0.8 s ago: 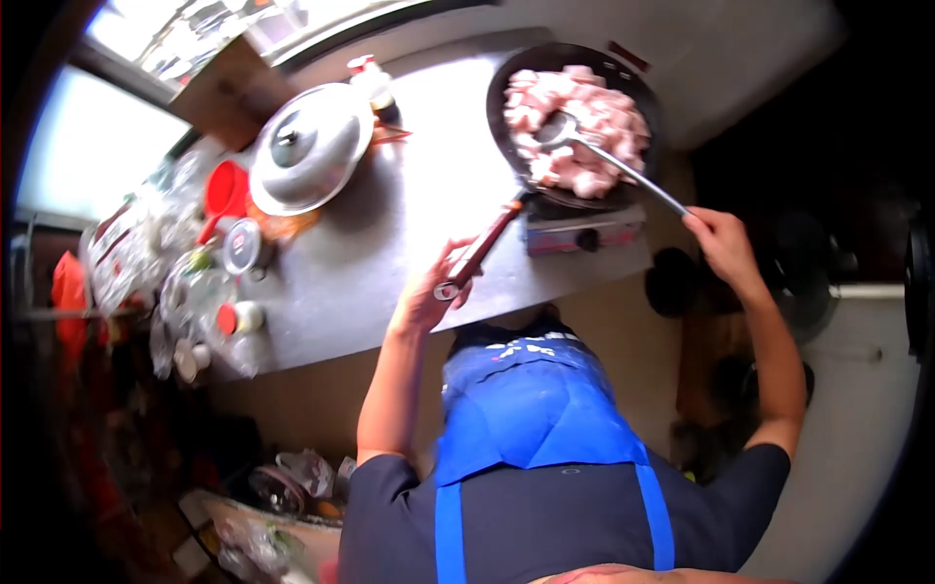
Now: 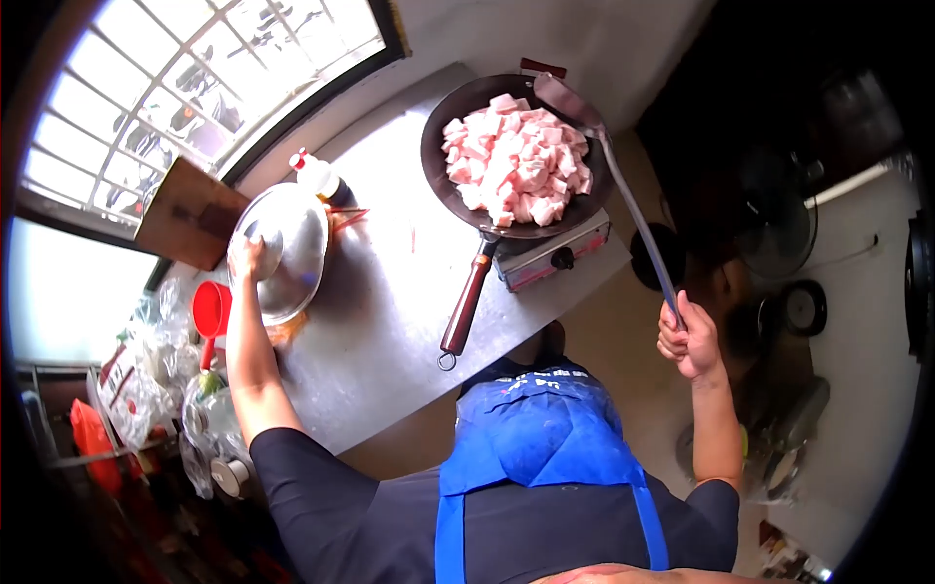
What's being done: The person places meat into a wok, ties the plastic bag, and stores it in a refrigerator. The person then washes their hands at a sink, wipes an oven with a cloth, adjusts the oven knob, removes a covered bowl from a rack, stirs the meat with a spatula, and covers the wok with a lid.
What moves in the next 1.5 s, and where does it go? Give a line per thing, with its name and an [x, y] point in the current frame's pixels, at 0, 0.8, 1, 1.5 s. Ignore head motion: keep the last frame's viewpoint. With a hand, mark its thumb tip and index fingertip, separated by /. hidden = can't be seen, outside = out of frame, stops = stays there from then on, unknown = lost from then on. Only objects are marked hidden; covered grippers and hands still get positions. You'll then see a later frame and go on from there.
long metal spatula: [619, 182] [751, 196] [761, 212] [759, 198]
domed steel wok lid: [279, 253] [448, 112] [548, 119] [536, 126]
left hand: [258, 234]/[241, 236] [407, 53]/[381, 41] [520, 72]/[495, 57] [510, 82]/[485, 72]
right hand: [685, 288]/[676, 324] [746, 284]/[733, 313] [758, 293]/[743, 321] [760, 281]/[747, 308]

